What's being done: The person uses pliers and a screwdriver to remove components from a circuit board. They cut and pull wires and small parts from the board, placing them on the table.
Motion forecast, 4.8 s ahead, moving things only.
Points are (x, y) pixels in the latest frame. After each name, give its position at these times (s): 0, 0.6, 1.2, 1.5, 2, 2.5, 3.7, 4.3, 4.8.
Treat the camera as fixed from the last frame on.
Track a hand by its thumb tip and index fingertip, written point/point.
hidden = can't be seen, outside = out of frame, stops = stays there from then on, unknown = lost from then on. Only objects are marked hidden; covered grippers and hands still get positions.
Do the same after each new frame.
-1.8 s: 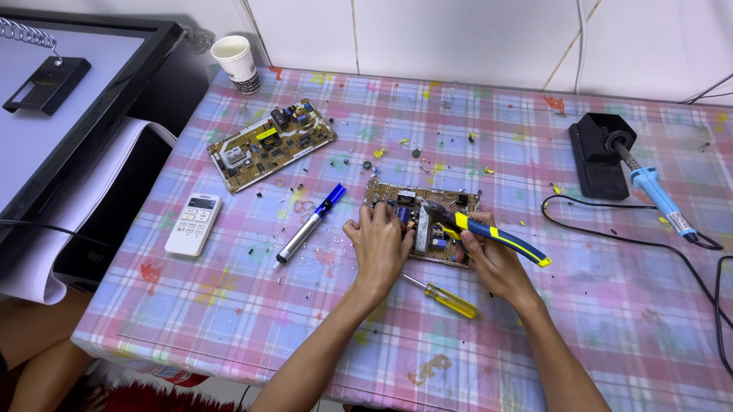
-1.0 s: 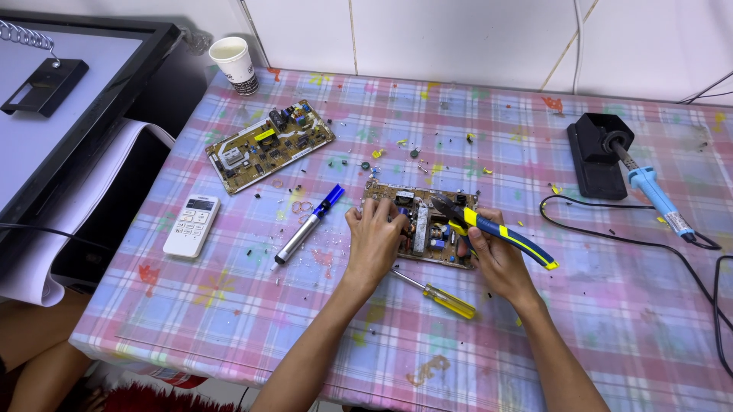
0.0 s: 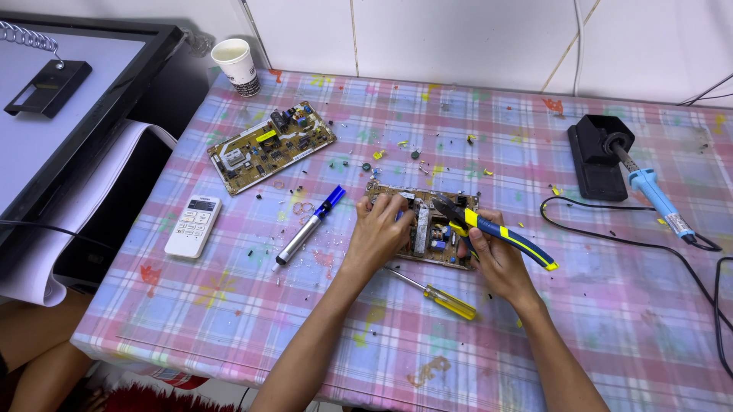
blue and yellow pliers: (488, 225) (475, 236) (471, 237) (462, 249) (459, 249) (457, 254) (451, 253) (453, 251) (458, 253)
left hand: (402, 224)/(408, 220) (401, 218)/(403, 208) (400, 216)/(399, 208) (400, 217)/(402, 213) (404, 222)/(403, 217) (404, 217)/(403, 214) (403, 215)/(398, 203) (396, 210)/(394, 207) (402, 216)/(399, 217)
right hand: (475, 227)/(467, 222) (462, 241)/(457, 225) (456, 243)/(455, 228) (447, 250)/(448, 229) (441, 250)/(443, 229) (458, 260)/(435, 237) (442, 251)/(427, 232) (446, 258)/(445, 237) (447, 258)/(443, 241)

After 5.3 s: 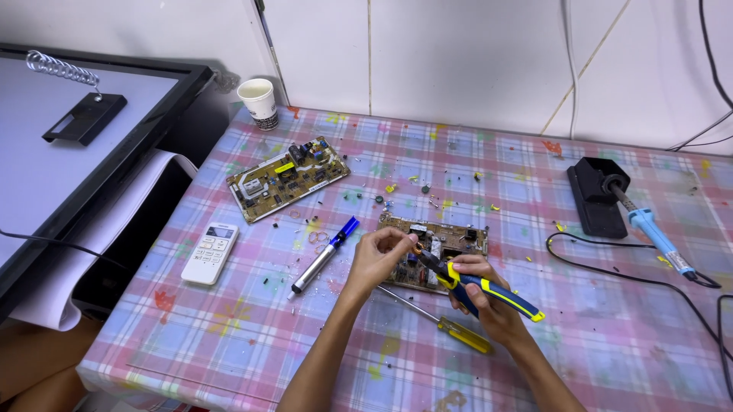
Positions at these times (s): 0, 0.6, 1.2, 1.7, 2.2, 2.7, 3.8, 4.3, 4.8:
blue and yellow pliers: (470, 284) (473, 283) (510, 273) (499, 284) (484, 266) (481, 266) (479, 268) (500, 260) (465, 234)
small copper wire coil: (417, 246) (421, 245) (492, 215) (489, 220) (491, 208) (486, 208) (477, 212) (509, 202) (459, 176)
left hand: (416, 237)/(414, 245) (417, 237)/(415, 245) (484, 297)/(469, 255) (529, 344)/(468, 258) (503, 317)/(440, 243) (500, 316)/(453, 245) (500, 315)/(463, 263) (515, 321)/(456, 243) (485, 280)/(440, 241)
right hand: (469, 285)/(455, 272) (470, 282)/(459, 271) (516, 282)/(516, 263) (496, 286)/(498, 270) (492, 263)/(477, 239) (473, 272)/(458, 257) (471, 274)/(460, 273) (499, 266)/(476, 251) (455, 236)/(451, 234)

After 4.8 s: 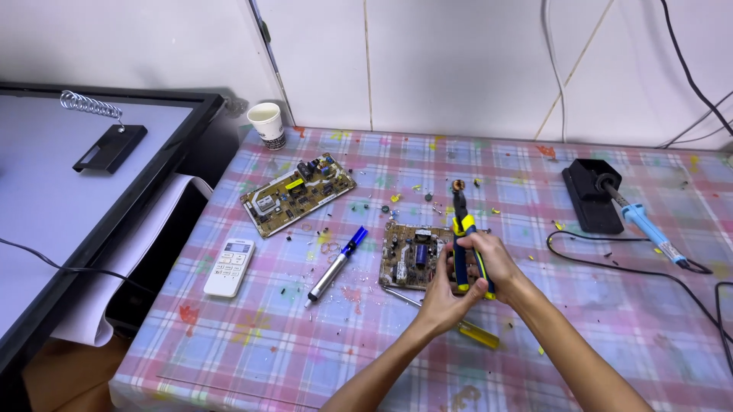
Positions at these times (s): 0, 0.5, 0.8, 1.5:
blue and yellow pliers: (467, 238) (465, 239) (455, 252) (452, 256)
small copper wire coil: (458, 185) (462, 189) (447, 203) (440, 210)
left hand: (488, 279)/(445, 246) (470, 274)/(447, 239) (497, 294)/(445, 252) (481, 281)/(437, 256)
right hand: (458, 241)/(454, 239) (450, 255)/(455, 251) (444, 263)/(447, 261) (446, 273)/(448, 269)

